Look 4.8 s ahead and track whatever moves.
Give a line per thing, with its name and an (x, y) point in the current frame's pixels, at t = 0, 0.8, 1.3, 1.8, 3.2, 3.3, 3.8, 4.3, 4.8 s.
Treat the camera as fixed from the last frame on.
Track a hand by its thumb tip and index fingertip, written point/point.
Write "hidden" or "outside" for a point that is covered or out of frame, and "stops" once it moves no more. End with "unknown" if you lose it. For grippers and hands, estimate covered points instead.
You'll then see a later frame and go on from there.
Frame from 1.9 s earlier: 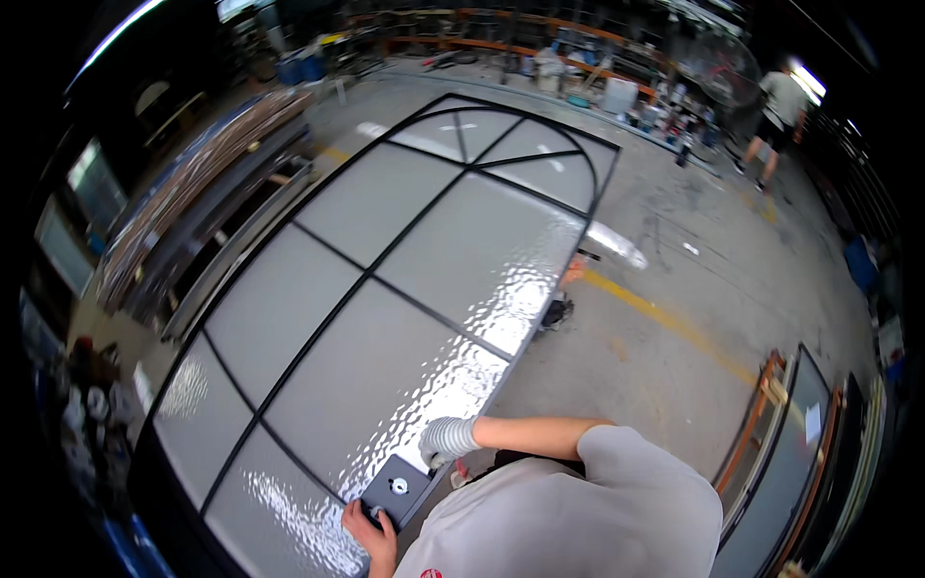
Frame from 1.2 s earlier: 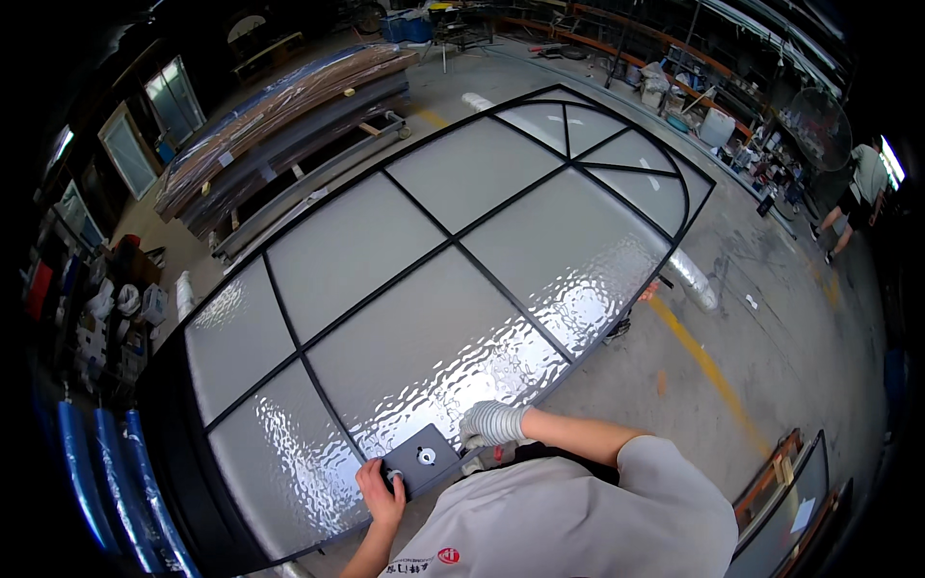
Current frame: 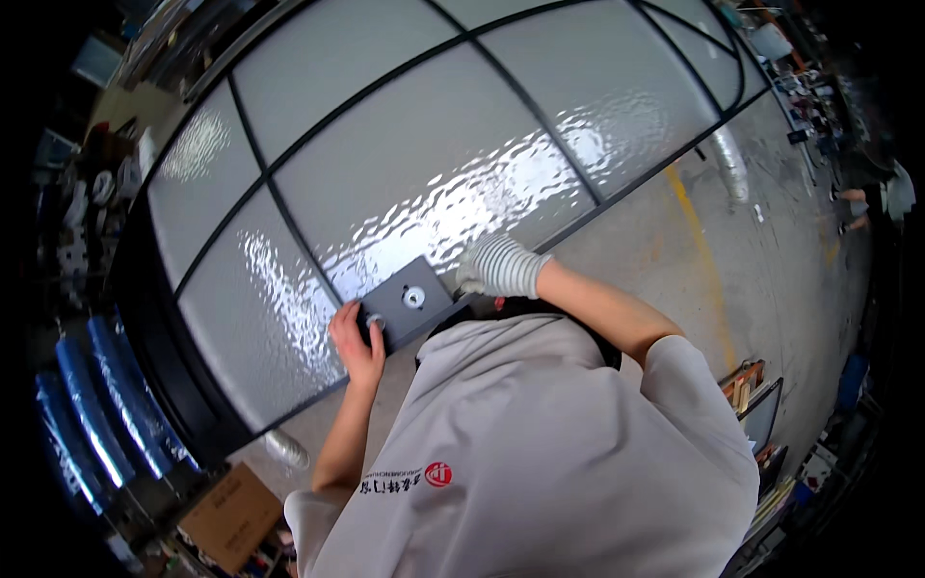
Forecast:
metal scraper knife with red cord: (465, 288) (464, 290) (447, 260) (450, 251) (438, 262) (430, 263) (431, 258) (401, 274) (370, 294)
left hand: (372, 325)/(358, 305) (371, 329)/(358, 310) (371, 330)/(359, 311) (375, 330)/(360, 310) (378, 333)/(357, 315) (376, 334)/(355, 316) (374, 333)/(351, 317) (340, 343)/(324, 329) (351, 362)/(356, 369)
right hand: (467, 287)/(469, 281) (468, 286)/(468, 283) (456, 262)/(449, 252) (454, 252)/(454, 245) (437, 251)/(440, 249) (432, 251)/(436, 249) (428, 254)/(432, 250) (402, 270)/(407, 266) (372, 298)/(367, 294)

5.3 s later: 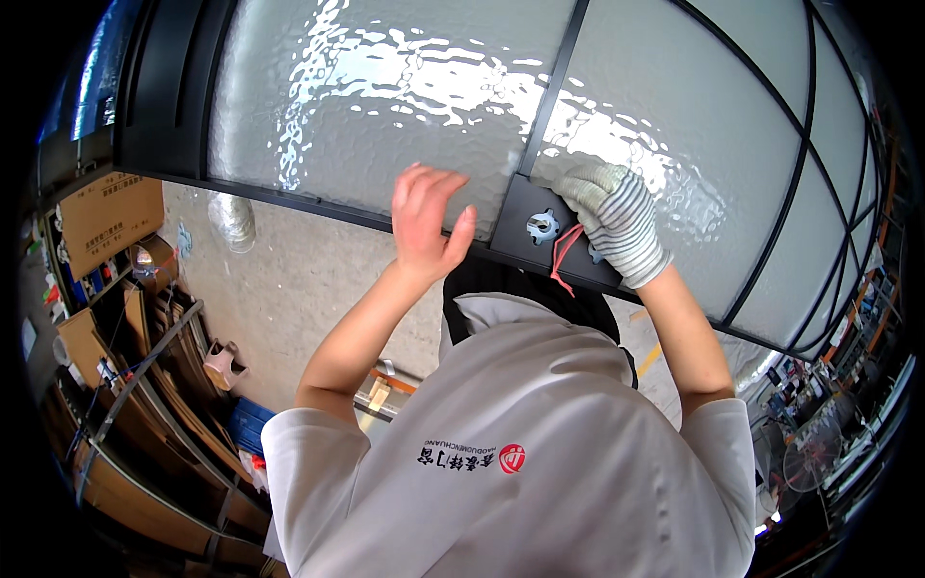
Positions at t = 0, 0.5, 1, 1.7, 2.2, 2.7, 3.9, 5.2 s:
metal scraper knife with red cord: (558, 188) (563, 185) (556, 177) (489, 236) (491, 222) (533, 283) (629, 349) (209, 223)
left hand: (473, 210)/(466, 182) (475, 206)/(471, 182) (469, 188)/(470, 185) (359, 210)/(352, 198) (326, 199)/(317, 198) (443, 240)/(429, 242) (629, 356)/(642, 341) (250, 372)/(251, 368)
right hand: (568, 194)/(557, 183) (569, 196)/(561, 184) (568, 183)/(564, 173) (501, 215)/(505, 210) (501, 218)/(503, 213) (524, 299)/(529, 285) (631, 356)/(632, 342) (208, 231)/(216, 230)

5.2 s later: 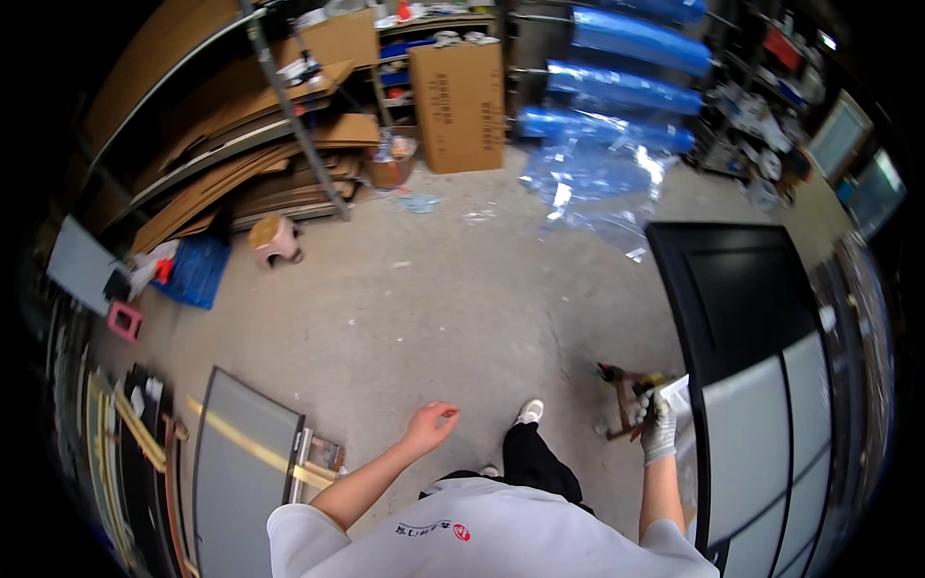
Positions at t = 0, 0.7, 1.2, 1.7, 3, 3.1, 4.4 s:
metal scraper knife with red cord: (666, 394) (504, 194) (470, 150) (444, 122) (372, 86) (371, 85) hidden
black air blow gun with red tip and blue hose: hidden outside outside outside (297, 8) (297, 10) (320, 112)
left hand: (455, 417)/(454, 413) (356, 220)/(350, 223) (291, 65)/(281, 67) (266, 23)/(260, 29) (315, 41)/(310, 42) (315, 43)/(310, 44) (337, 112)/(333, 119)
right hand: (657, 392)/(649, 393) (496, 198)/(494, 206) (464, 152)/(463, 160) (440, 114)/(440, 120) (369, 89)/(369, 95) (368, 89)/(368, 94) (318, 76)/(321, 79)

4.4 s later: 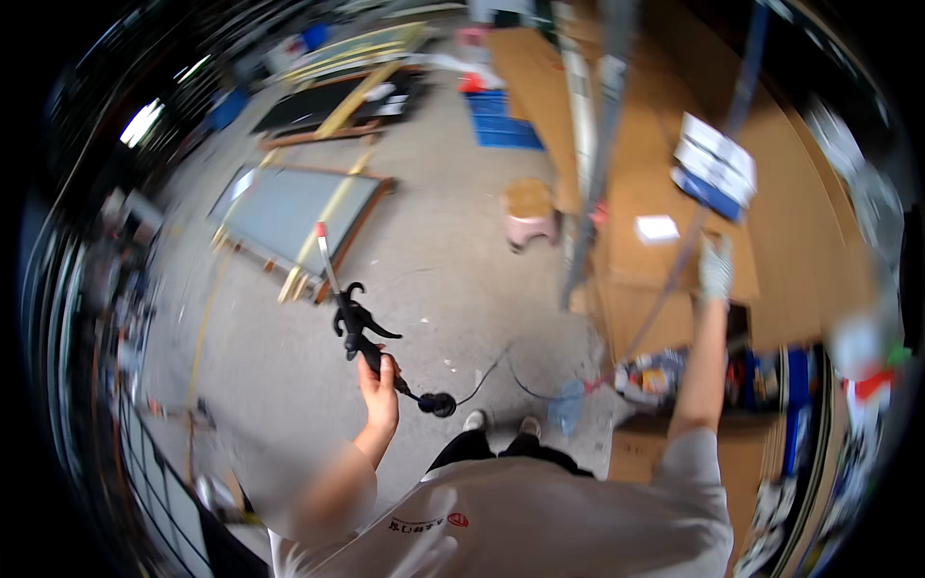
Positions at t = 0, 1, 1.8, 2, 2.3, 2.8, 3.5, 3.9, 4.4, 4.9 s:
black air blow gun with red tip and blue hose: (357, 328) (261, 500) (213, 518) (205, 524) (199, 542) outside (189, 535) (168, 475) (152, 436) (161, 498)
left hand: (387, 357)/(382, 348) (311, 532)/(298, 529) (273, 570)/outside outside outside outside outside (211, 512)/(206, 522) (199, 491)/(192, 495) (197, 487)/(192, 492)
right hand: (700, 235)/(702, 243) (292, 478)/(289, 470) (230, 505)/(233, 498) (220, 521)/(223, 515) (205, 546)/(208, 541) outside (193, 524)/(188, 516) (174, 464)/(177, 457) (159, 433)/(160, 425) (165, 492)/(166, 486)

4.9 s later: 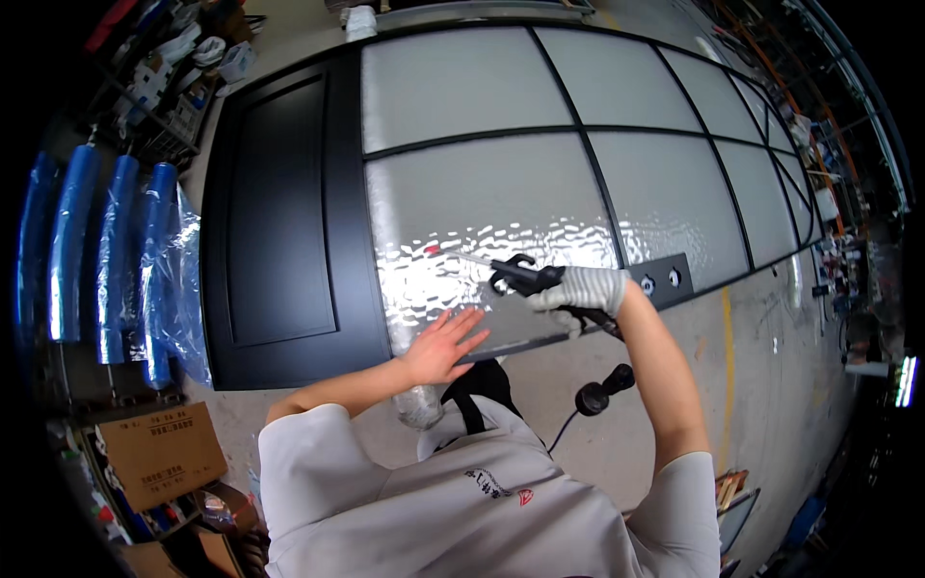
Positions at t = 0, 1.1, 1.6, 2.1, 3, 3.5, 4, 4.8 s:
black air blow gun with red tip and blue hose: (529, 277) (729, 233) (726, 375) (749, 256) (821, 253) (786, 175) (786, 175) (764, 300)
left hand: (468, 366)/(489, 331) (567, 347)/(578, 299) (670, 308)/(684, 273) (684, 295)/(693, 262) (729, 255)/(731, 226) (726, 252)/(729, 229) (730, 253)/(733, 228) (647, 199)/(637, 172)
right hand: (529, 301)/(547, 310) (717, 241)/(723, 257) (731, 383)/(730, 389) (747, 265)/(740, 268) (815, 247)/(813, 254) (781, 176)/(780, 184) (783, 179)/(783, 189) (767, 313)/(770, 321)

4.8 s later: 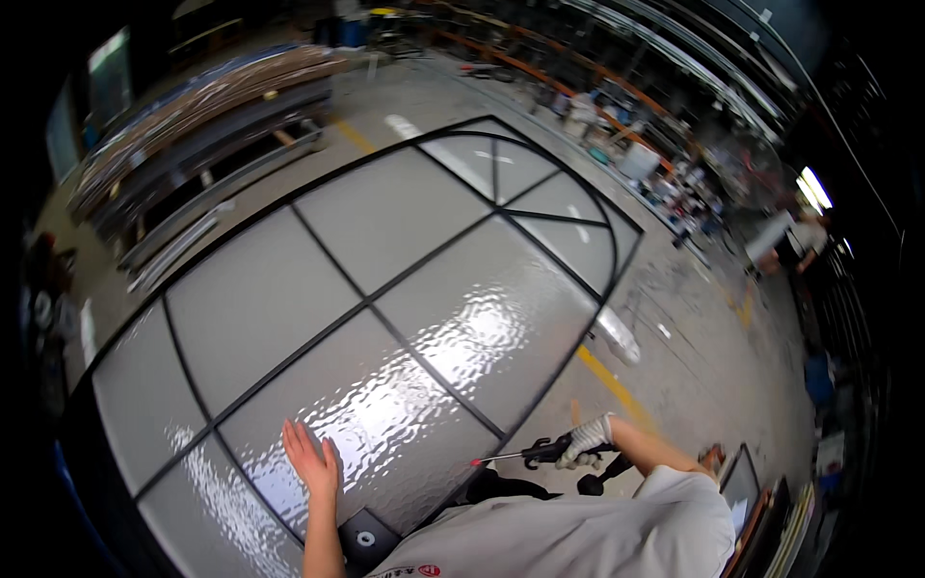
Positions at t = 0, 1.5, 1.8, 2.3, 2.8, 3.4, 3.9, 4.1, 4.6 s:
black air blow gun with red tip and blue hose: (549, 451) (613, 493) (613, 455) (599, 428) (613, 394) (665, 291) (621, 222) (606, 217) (566, 232)
left hand: (324, 443)/(297, 424) (591, 459)/(593, 436) (614, 456)/(620, 440) (596, 427)/(595, 415) (618, 383)/(616, 375) (642, 294)/(642, 269) (485, 321)/(466, 300) (478, 303)/(457, 284) (485, 305)/(464, 286)
right hand: (558, 468)/(573, 467) (609, 494)/(609, 492) (602, 461)/(600, 463) (591, 438)/(588, 439) (618, 424)/(611, 409) (676, 314)/(674, 319) (628, 242)/(630, 240) (615, 237)/(619, 233) (578, 251)/(581, 245)

